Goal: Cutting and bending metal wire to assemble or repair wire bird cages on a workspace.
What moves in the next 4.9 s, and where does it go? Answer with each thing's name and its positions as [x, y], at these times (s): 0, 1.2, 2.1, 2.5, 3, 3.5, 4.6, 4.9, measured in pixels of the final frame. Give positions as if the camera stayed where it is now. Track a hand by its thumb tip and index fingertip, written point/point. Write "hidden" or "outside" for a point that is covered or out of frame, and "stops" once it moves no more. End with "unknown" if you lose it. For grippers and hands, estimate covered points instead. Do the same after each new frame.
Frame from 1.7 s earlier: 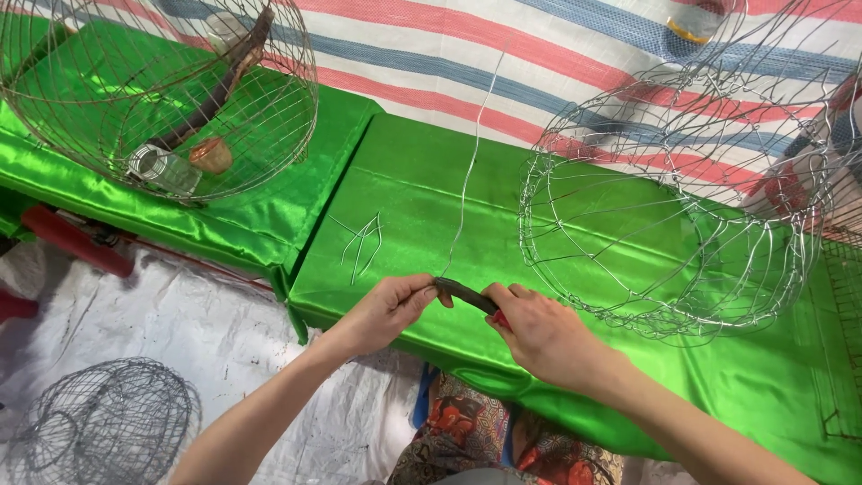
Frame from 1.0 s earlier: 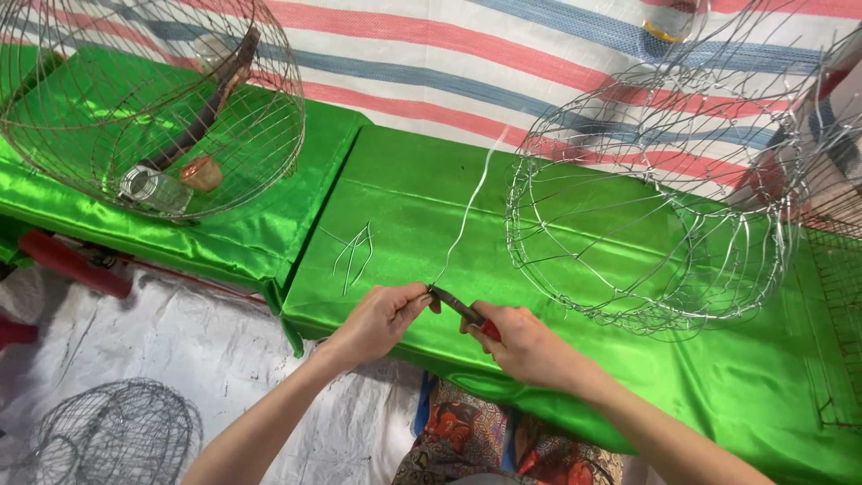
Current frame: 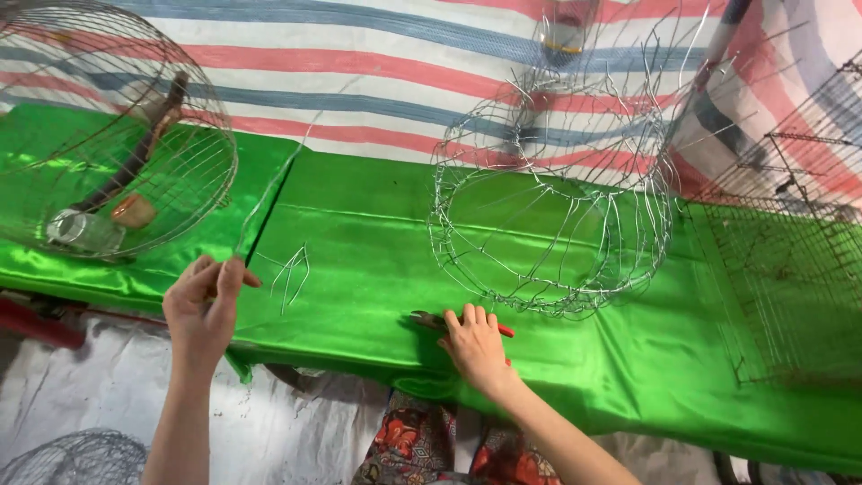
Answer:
red-handled wire cutters: [455, 326] [433, 333] stops
long silver wire: [285, 168] [313, 296] [280, 247] [251, 256] [258, 188] [277, 182] [301, 171] [320, 172]
left hand: [235, 260]/[256, 281] [293, 301]/[279, 301] [304, 254]/[289, 246] [274, 261]/[308, 230] [262, 206]/[292, 223] [281, 197]/[309, 228] [297, 190]/[325, 223] [316, 193]/[340, 229]
right hand: [444, 341]/[449, 317] [521, 190]/[488, 170] [481, 243]/[451, 257] [480, 273]/[448, 293] [422, 313]/[412, 356] [372, 352]/[377, 395] [381, 332]/[362, 346] [373, 335]/[376, 371]

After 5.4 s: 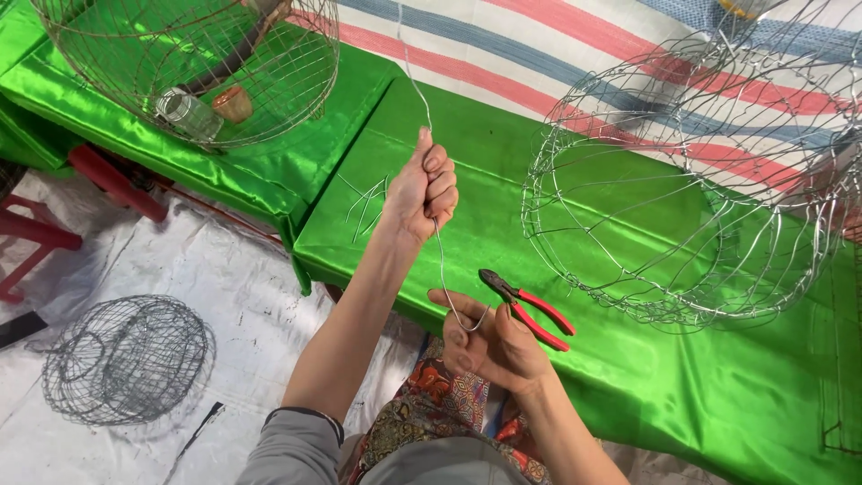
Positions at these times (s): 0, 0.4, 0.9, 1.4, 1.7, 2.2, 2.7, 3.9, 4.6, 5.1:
long silver wire: [427, 108] [418, 108] [423, 112] [420, 119] [433, 99] [451, 88] [452, 94] [448, 113] [437, 117] [392, 110]
left hand: [421, 131]/[429, 168] [415, 133]/[428, 170] [426, 134]/[437, 171] [426, 140]/[441, 173] [430, 124]/[445, 171] [439, 119]/[455, 174] [441, 121]/[459, 170] [442, 136]/[458, 178] [430, 142]/[444, 181] [367, 151]/[379, 200]
right hand: [499, 305]/[436, 296] [473, 307]/[424, 298] [458, 312]/[431, 324] [449, 302]/[443, 323] [479, 270]/[435, 302] [487, 233]/[449, 289] [491, 229]/[450, 288] [454, 240]/[446, 294] [435, 247]/[439, 294] [496, 216]/[476, 227]

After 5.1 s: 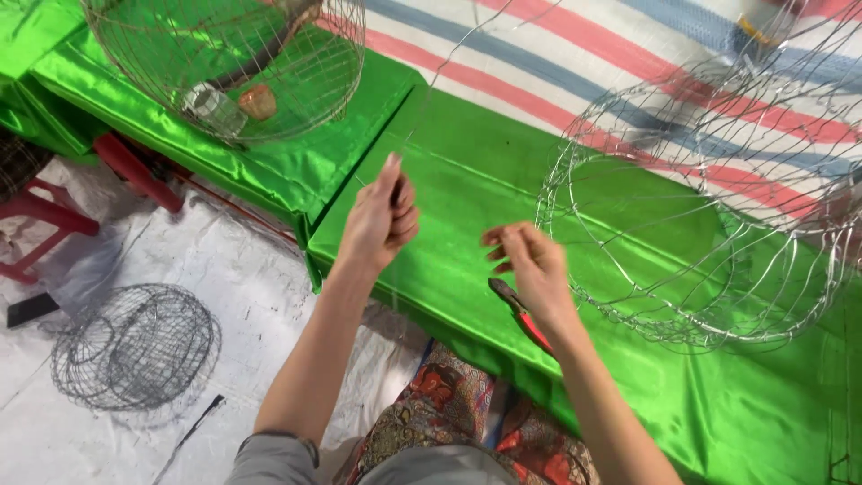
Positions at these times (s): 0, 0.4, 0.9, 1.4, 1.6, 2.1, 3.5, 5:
long silver wire: [418, 119] [415, 129] [472, 129] [473, 143] [469, 146] [438, 157] [426, 167] [442, 188]
left hand: [390, 157]/[398, 205] [361, 183]/[347, 237] [427, 149]/[425, 136] [473, 205]/[482, 202] [470, 205]/[482, 206] [470, 219]/[479, 222] [483, 227]/[476, 246] [491, 273]/[479, 292]
right hand: [512, 228]/[490, 237] [575, 105]/[588, 79] [561, 206]/[538, 191] [525, 233]/[511, 210] [511, 240]/[509, 201] [527, 259]/[500, 213] [520, 265]/[507, 303] [511, 289]/[495, 294]

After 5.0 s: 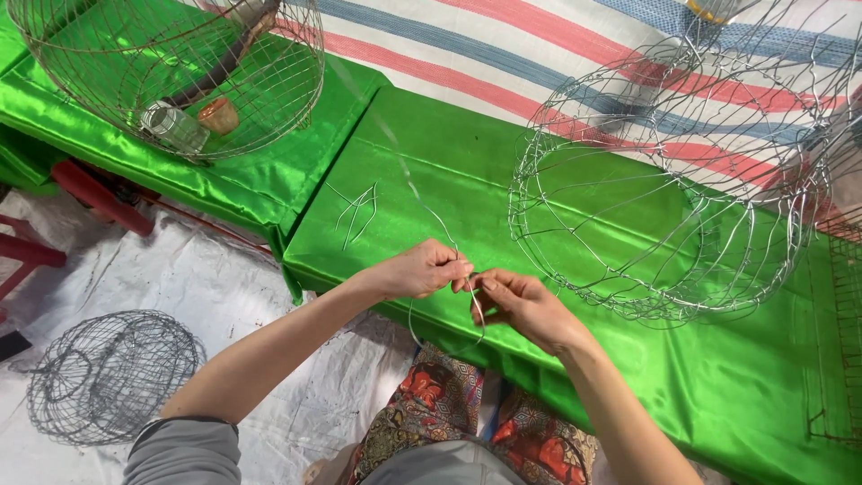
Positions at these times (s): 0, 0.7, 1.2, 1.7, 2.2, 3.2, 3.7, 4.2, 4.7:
long silver wire: [411, 186] [428, 173] [395, 177] [396, 163] [367, 177] [357, 240] stops
left hand: [468, 267]/[457, 287] [468, 287]/[460, 305] [465, 251]/[457, 273] [490, 230]/[488, 257] [480, 233]/[480, 263] [475, 231]/[492, 249] [473, 234]/[492, 246] [473, 230]/[491, 243] [456, 208]/[473, 230]
right hand: [489, 281]/[473, 287] [459, 271]/[454, 259] [476, 268]/[474, 250] [506, 266]/[491, 246] [496, 258]/[481, 256] [544, 251]/[521, 250] [548, 245]/[523, 245] [552, 245]/[516, 248] [535, 248]/[517, 237]

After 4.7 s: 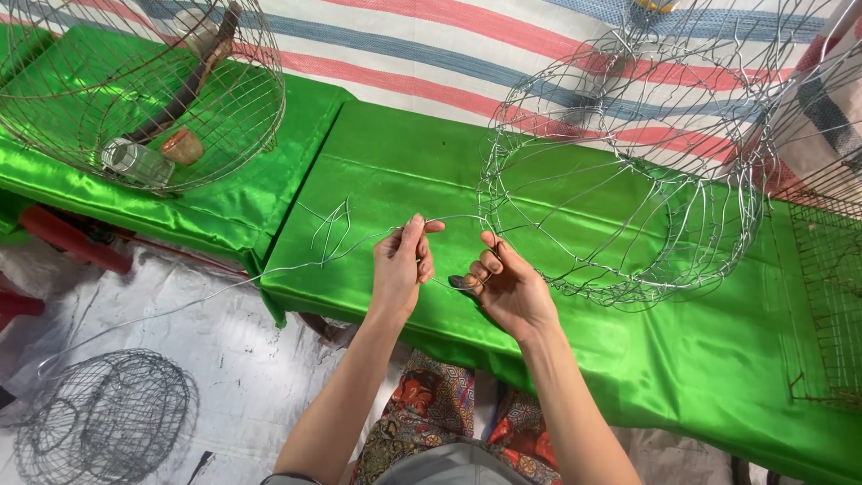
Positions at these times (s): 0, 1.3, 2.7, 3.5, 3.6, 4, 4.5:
long silver wire: [327, 260] [355, 233] [414, 213] [412, 221] [400, 224] [376, 238] [388, 241]
left hand: [419, 215]/[439, 234] [464, 239]/[479, 257] [497, 211]/[513, 227] [508, 212]/[527, 228] [499, 215]/[517, 229] [477, 226]/[498, 241] [496, 230]/[512, 253]
right hand: [503, 245]/[484, 236] [501, 257]/[481, 258] unknown

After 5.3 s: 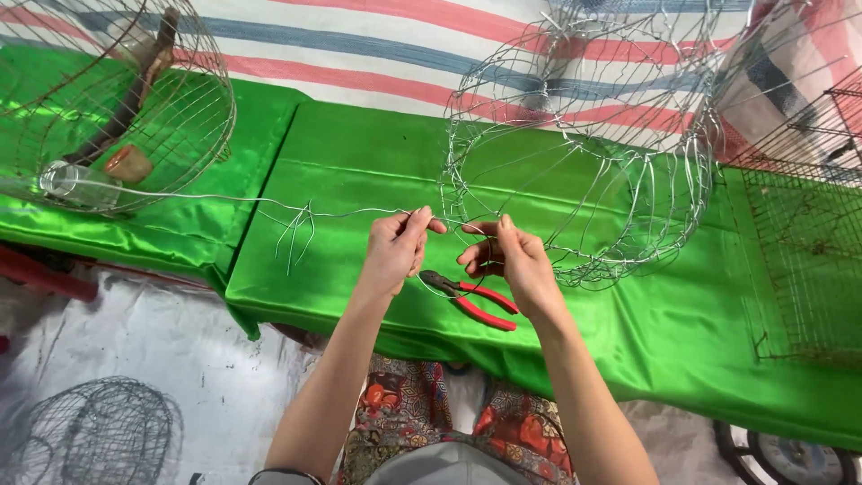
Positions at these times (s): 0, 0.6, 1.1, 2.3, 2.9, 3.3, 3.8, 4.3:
long silver wire: [317, 214] [309, 214] [304, 216] [359, 198] [370, 184] [368, 181] [395, 176] [328, 171]
left hand: [426, 209]/[442, 228] [414, 219]/[428, 235] [409, 234]/[415, 257] [417, 243]/[419, 284] [410, 269]/[407, 268] [412, 261]/[413, 267] [413, 253]/[418, 255] [376, 243]/[383, 245]
right hand: [499, 221]/[465, 228] [471, 245]/[451, 250] [460, 263]/[436, 267] [424, 281]/[421, 267] [424, 285]/[421, 277] [424, 284]/[424, 278] [418, 280]/[417, 273] [460, 300]/[464, 284]

